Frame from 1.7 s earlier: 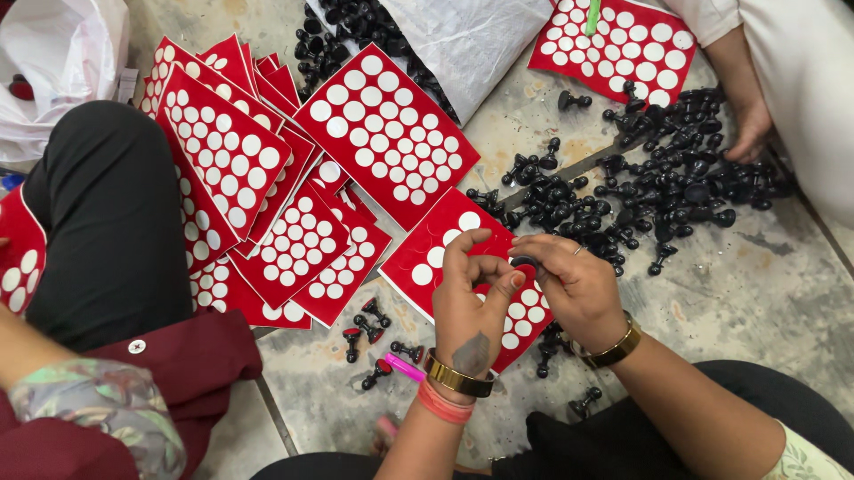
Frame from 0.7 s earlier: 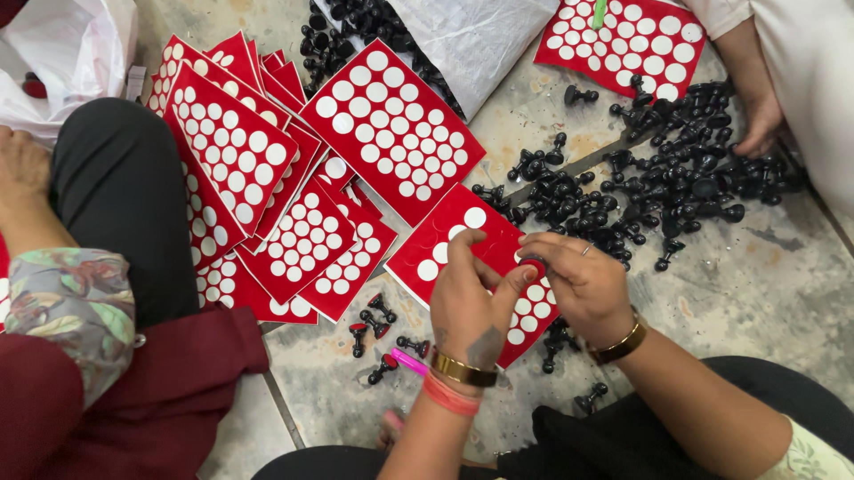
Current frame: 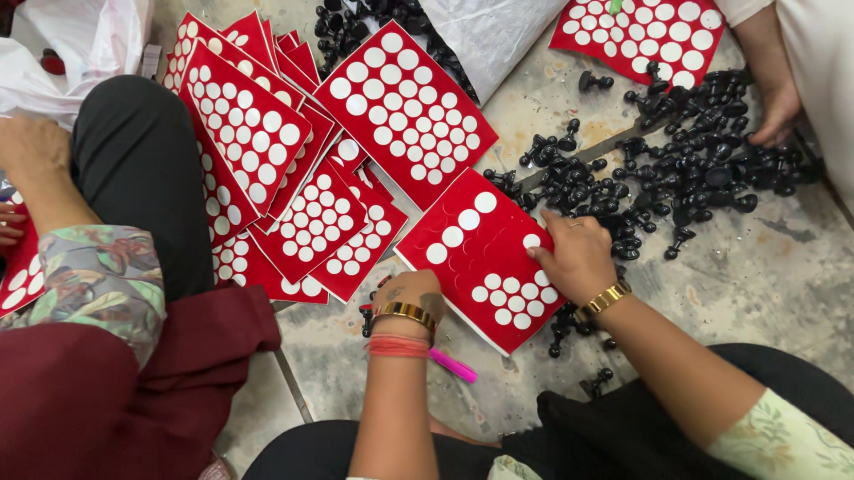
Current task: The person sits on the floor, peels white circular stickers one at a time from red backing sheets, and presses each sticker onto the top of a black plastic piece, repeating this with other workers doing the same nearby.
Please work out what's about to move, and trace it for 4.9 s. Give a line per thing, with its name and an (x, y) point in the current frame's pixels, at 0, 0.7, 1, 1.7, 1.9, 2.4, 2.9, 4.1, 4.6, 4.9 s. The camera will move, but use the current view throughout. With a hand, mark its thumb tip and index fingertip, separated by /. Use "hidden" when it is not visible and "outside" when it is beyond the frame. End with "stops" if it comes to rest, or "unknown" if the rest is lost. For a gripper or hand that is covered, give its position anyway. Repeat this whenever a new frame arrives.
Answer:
red sticker sheet with a row of four white circles: (486, 260) (520, 187) (557, 186) (481, 206) (474, 210) (472, 227) (472, 222) (418, 184) (416, 193) (416, 193)
round red sticker: hidden hidden hidden hidden hidden hidden hidden (559, 220) (537, 241) (540, 225)
left hand: (432, 297)/(429, 297) (457, 221)/(427, 198) (495, 236)/(482, 223) (516, 256)/(497, 228) (518, 258)/(509, 241) (525, 263)/(516, 250) (523, 263)/(513, 240) (417, 217)/(366, 199) (526, 247)/(526, 247) (476, 262)/(465, 246)
right hand: (533, 249)/(542, 218) (579, 218)/(570, 192) (581, 222)/(577, 190) (535, 264)/(538, 234) (532, 267)/(533, 245) (547, 260)/(534, 255) (549, 263)/(534, 251) (574, 220)/(568, 213) (547, 246)/(542, 226) (552, 231)/(549, 227)

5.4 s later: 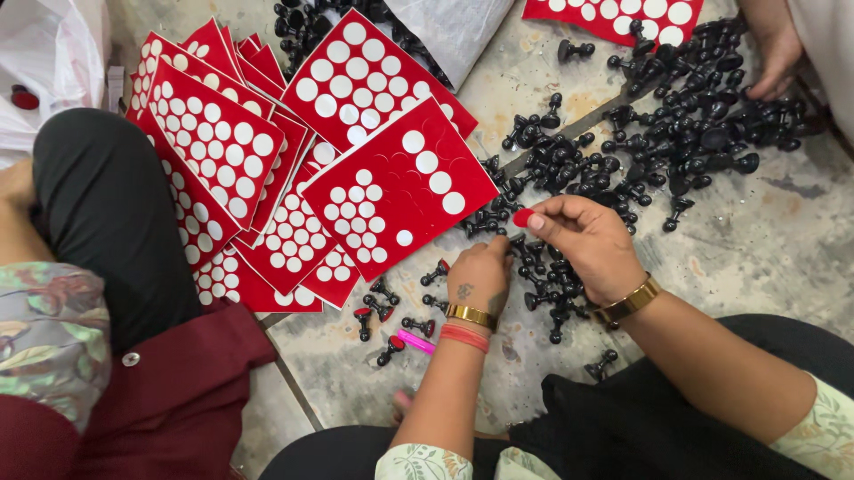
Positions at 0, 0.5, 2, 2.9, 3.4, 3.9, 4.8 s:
red sticker sheet with a row of four white circles: (399, 189) (399, 189) (399, 189) (399, 189) (407, 181) (415, 172) (533, 121)
black plastic chess piece: hidden (499, 243) (530, 223) hidden hidden hidden hidden
left hand: (511, 256)/(504, 247) (514, 238)/(510, 227) (532, 238)/(528, 209) (441, 240)/(418, 249) (414, 234)/(315, 211) (401, 211)/(384, 190) (493, 222)/(476, 201)
right hand: (537, 222)/(533, 214) (542, 219)/(536, 215) (539, 230)/(546, 221) (523, 254)/(518, 242) (511, 251)/(507, 232) (497, 236)/(488, 225) (571, 204)/(732, 150)

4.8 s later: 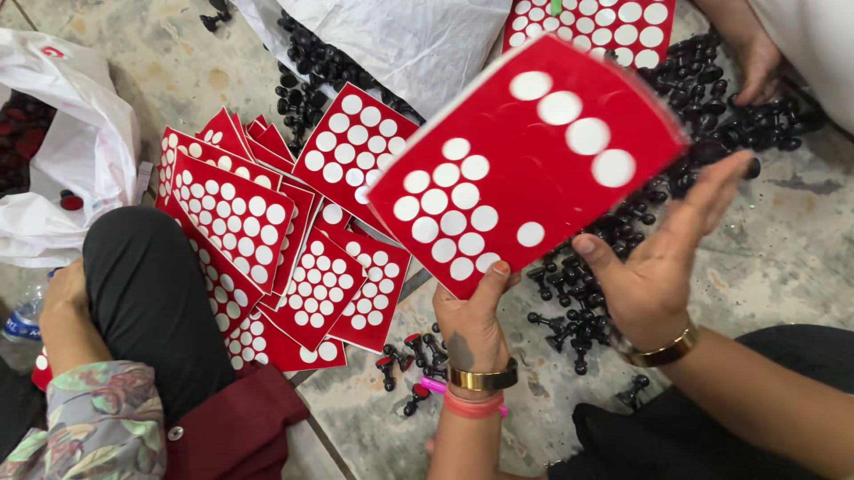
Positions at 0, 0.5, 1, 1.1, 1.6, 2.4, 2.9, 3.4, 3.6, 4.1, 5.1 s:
red sticker sheet with a row of four white circles: (520, 163) (466, 196) (465, 218) (465, 222) (477, 213) (488, 211) (575, 185) (544, 247) (557, 245) (552, 329) (529, 308)
left hand: (499, 260)/(481, 240) (521, 270)/(523, 255) (532, 276)/(527, 260) (534, 276)/(527, 258) (538, 279)/(532, 257) (541, 283)/(538, 262) (511, 303)/(514, 280) (503, 277)/(495, 259) (529, 286)/(526, 279) (545, 295)/(530, 281) (489, 298)/(486, 278)
right hand: (572, 235)/(721, 166) (538, 285)/(536, 248) (548, 276)/(535, 265) (553, 273)/(538, 264) (560, 266)/(541, 260) (567, 263)/(543, 262) (571, 273)/(656, 151) (604, 239)/(641, 176) (550, 302)/(553, 262) (564, 308)/(556, 281) (601, 230)/(589, 236)

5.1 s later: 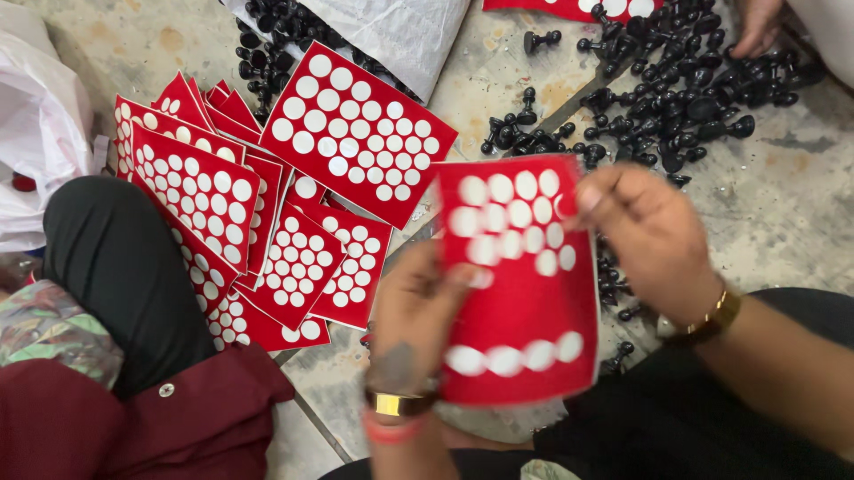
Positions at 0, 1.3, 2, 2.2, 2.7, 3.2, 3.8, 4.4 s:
red sticker sheet with a row of four white circles: (515, 280) (395, 303) (395, 303) (395, 303) (395, 303) (395, 303) (395, 303) (414, 295)
round red sticker: (567, 205) (560, 220) (554, 233) (553, 234) (552, 233) (554, 231) (549, 219) hidden
left hand: (473, 271)/(470, 250) (530, 235)/(526, 213) (532, 237)/(530, 217) (533, 239)/(532, 217) (535, 236)/(533, 218) (542, 238)/(537, 218) (529, 231)/(527, 207) (388, 274)/(317, 263)
right hand: (589, 196)/(576, 203) (577, 224)/(574, 213) (567, 221)/(555, 213) (567, 222)/(554, 214) (568, 222)/(558, 213) (562, 227)/(559, 217) (563, 210)/(554, 217) (519, 270)/(517, 256)

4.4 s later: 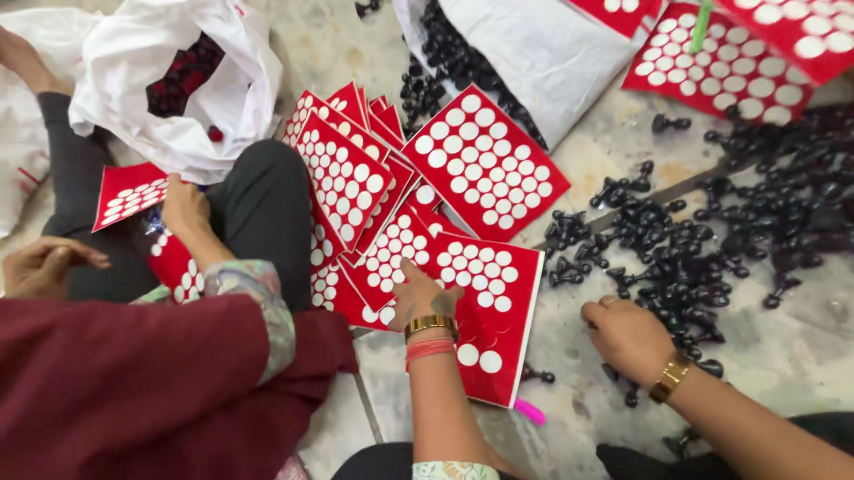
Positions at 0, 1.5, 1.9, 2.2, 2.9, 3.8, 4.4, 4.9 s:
red sticker sheet with a row of four white circles: (480, 317) (655, 191) (623, 229) (656, 276) (621, 277) (605, 337) (506, 297) (506, 297)
round red sticker: hidden hidden hidden hidden hidden hidden (619, 281) (625, 301)
left hand: (460, 292)/(401, 264) (571, 260)/(559, 229) (445, 253)/(435, 204) (532, 305)/(545, 260) (594, 299)/(591, 256) (632, 337)/(616, 311) (608, 276)/(600, 274) (607, 291)/(609, 298)
right hand: (587, 329)/(587, 315) (690, 258)/(669, 237) (739, 255)/(721, 226) (746, 282)/(716, 255) (669, 279)/(688, 246) (647, 314)/(633, 315) (634, 282)/(626, 282) (655, 293)/(650, 279)

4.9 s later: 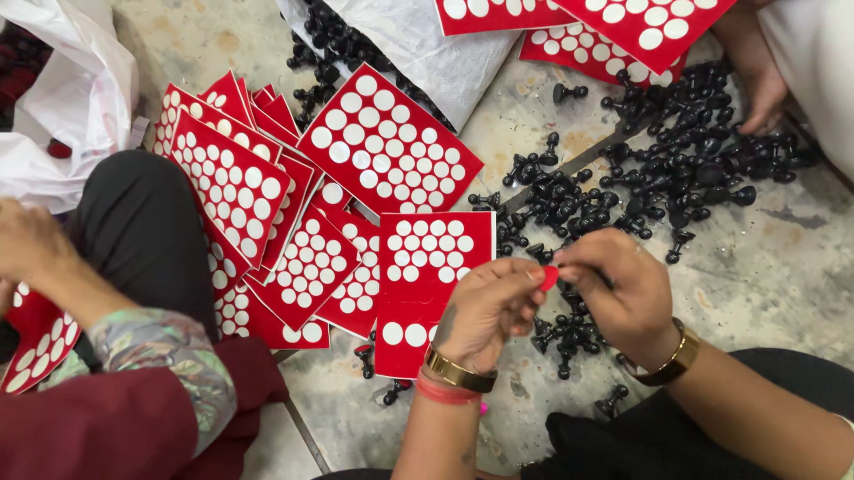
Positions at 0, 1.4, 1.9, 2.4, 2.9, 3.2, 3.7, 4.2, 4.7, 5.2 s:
red sticker sheet with a row of four white circles: (432, 293) (432, 293) (432, 293) (432, 293) (432, 293) (432, 293) (448, 280) (509, 209) (482, 186) (505, 163)
left hand: (531, 270)/(534, 276) (553, 279)/(535, 276) (548, 283)/(526, 282) (551, 270)/(541, 264) (386, 285)/(378, 287) (360, 302)/(358, 300) (402, 267)/(382, 246) (432, 262)/(418, 247) (402, 255)/(383, 241) (393, 250)/(364, 233)
right hand: (575, 265)/(569, 252) (556, 280)/(556, 247) (556, 279)/(541, 252) (549, 279)/(542, 230) (551, 270)/(547, 258) (557, 278)/(554, 266) (521, 290)/(524, 257) (536, 246)/(524, 234) (511, 266)/(499, 250) (523, 249)/(511, 236)

